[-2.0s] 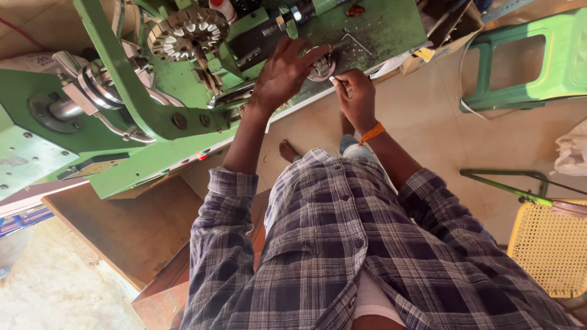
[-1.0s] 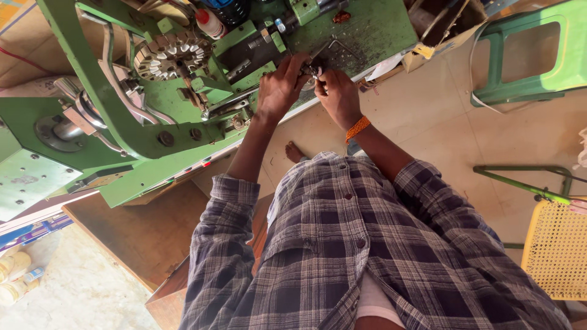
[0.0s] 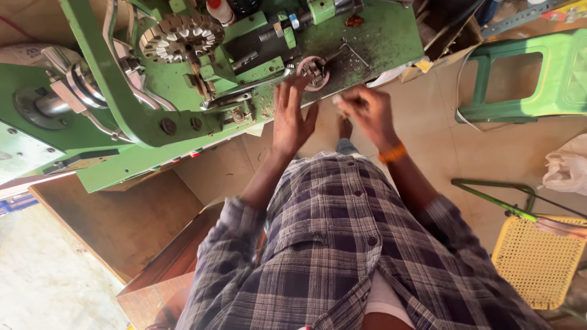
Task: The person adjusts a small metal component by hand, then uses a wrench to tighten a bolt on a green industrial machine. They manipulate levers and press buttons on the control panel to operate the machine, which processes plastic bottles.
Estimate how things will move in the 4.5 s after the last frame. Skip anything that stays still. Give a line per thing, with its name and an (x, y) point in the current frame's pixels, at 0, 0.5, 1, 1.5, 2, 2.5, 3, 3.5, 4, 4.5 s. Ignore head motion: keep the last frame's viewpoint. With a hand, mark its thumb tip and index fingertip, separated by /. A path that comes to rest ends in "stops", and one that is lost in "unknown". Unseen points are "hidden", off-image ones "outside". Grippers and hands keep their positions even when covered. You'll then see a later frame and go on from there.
left hand: (319, 102)/(310, 78) (316, 106)/(315, 100) (321, 88)/(325, 53) (322, 86)/(327, 54) (317, 83)/(321, 65) (318, 88)/(321, 64) (320, 87)/(324, 63) (321, 87)/(325, 62) (320, 84)/(321, 63) (318, 77)/(310, 56)
right hand: (336, 100)/(339, 102) (536, 285)/(513, 281) (331, 74)/(331, 80) (327, 75)/(324, 76) (331, 39)/(331, 41) (322, 65)/(320, 68) (325, 70)/(322, 66) (326, 68)/(323, 65) (338, 70)/(338, 58) (533, 237)/(543, 245)

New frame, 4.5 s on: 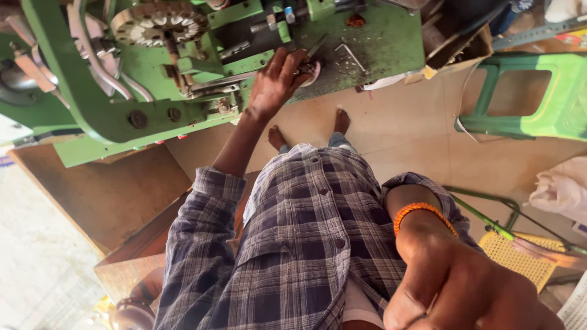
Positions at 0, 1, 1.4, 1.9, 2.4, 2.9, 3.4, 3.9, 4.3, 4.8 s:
small flat metal piece: hidden (317, 115) (314, 119) (318, 115) (312, 111) (318, 114) (325, 116) (331, 123) (330, 125) (332, 114)
left hand: (308, 77)/(302, 54) (315, 121)/(315, 112) (313, 130)/(312, 126) (312, 134)/(314, 117) (311, 119)/(307, 115) (319, 131)/(318, 121) (325, 126)/(315, 122) (328, 128)/(324, 116) (325, 130)/(321, 119) (329, 120)/(328, 111)
right hand: (477, 292)/(486, 300) (325, 115)/(322, 113) (319, 113)/(319, 117) (322, 107)/(317, 115) (316, 128)/(319, 105) (326, 117)/(326, 112) (332, 112)/(332, 114) (341, 116)/(340, 116) (332, 129)/(335, 120) (344, 105)/(344, 106)

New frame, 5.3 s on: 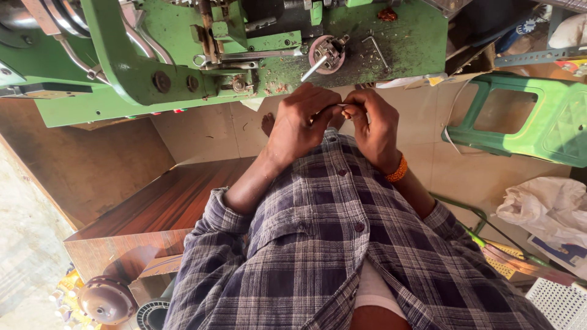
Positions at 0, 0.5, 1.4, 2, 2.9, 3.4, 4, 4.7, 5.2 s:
small flat metal piece: (341, 105) (332, 115) (331, 112) (326, 115) (322, 119) (322, 114) hidden hidden hidden
left hand: (337, 109)/(339, 100) (326, 119)/(327, 109) (333, 120)/(326, 108) (326, 120)/(319, 114) (314, 129)/(313, 116) (322, 122)/(317, 120) (181, 206)/(234, 177) (163, 169)/(204, 143) (237, 113)/(260, 98)
right hand: (347, 103)/(349, 103) (335, 116)/(339, 115) (338, 114)/(336, 110) (331, 117)/(335, 114) (327, 115)/(334, 112) (330, 117)/(334, 114) outside/(521, 327) outside outside

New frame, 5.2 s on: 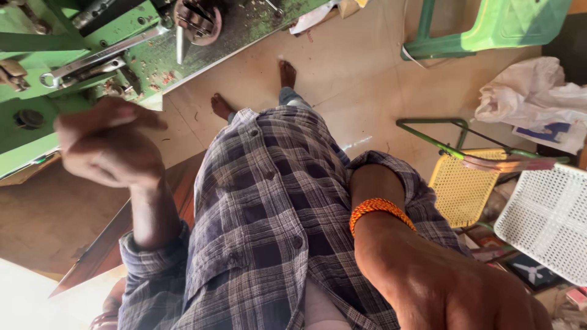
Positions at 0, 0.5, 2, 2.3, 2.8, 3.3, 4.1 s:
L-shaped hex key: (271, 5) (271, 5) (271, 5) outside (239, 6) (222, 21) (212, 37)
metal tool holder with tapered shaft: (194, 16) (194, 16) (178, 17) (170, 24) (182, 11) (192, 1) outside
left hand: (77, 147)/(119, 108) (186, 42)/outside (204, 20)/(180, 1) (198, 39)/(179, 6) outside outside outside
right hand: (521, 325)/outside (259, 64)/(266, 56) (217, 16)/(230, 14) outside outside (249, 22)/(250, 12) (232, 44)/(235, 35)

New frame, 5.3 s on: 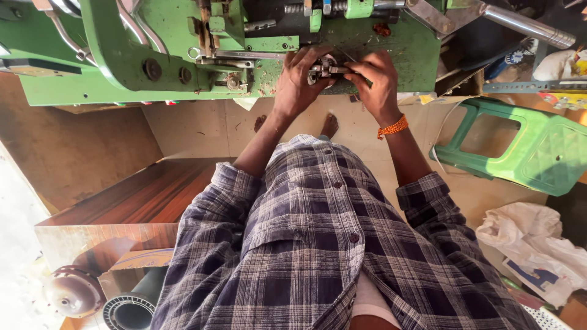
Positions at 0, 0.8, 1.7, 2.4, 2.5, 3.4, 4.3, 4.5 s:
L-shaped hex key: (361, 79) (345, 99) (337, 88) (338, 89) (340, 88) (357, 81) (345, 80) (347, 77)
left hand: (330, 82)/(326, 52) (325, 85)/(325, 64) (323, 86)/(322, 64) (325, 85)/(327, 63) (324, 87)/(326, 64) (325, 86)/(326, 63) (323, 91)/(338, 66) (329, 86)/(339, 64)
right hand: (346, 76)/(349, 62) (356, 104)/(358, 99) (352, 87)/(348, 88) (356, 89)/(349, 94) (351, 94)/(352, 89) (377, 91)/(375, 82) (360, 81)/(352, 72) (363, 89)/(363, 74)

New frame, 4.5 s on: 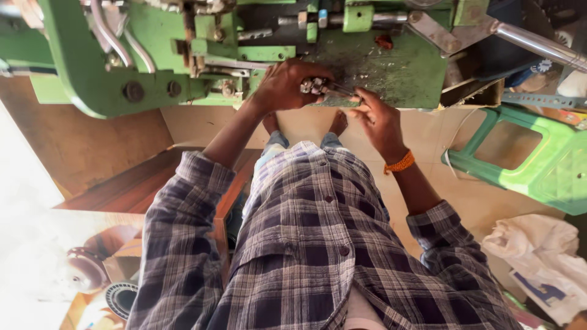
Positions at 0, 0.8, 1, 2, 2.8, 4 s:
L-shaped hex key: (342, 90) (349, 88) (345, 85) (343, 95) (338, 96) (334, 137)
left hand: (320, 100)/(331, 78) (323, 100)/(332, 78) (321, 100)/(329, 72) (317, 99)/(319, 73) (314, 100)/(315, 71) (323, 139)/(328, 130)
right hand: (357, 104)/(359, 88) (358, 97)/(360, 90) (359, 90)/(358, 86) (352, 103)/(353, 96) (348, 104)/(346, 93) (343, 137)/(345, 131)

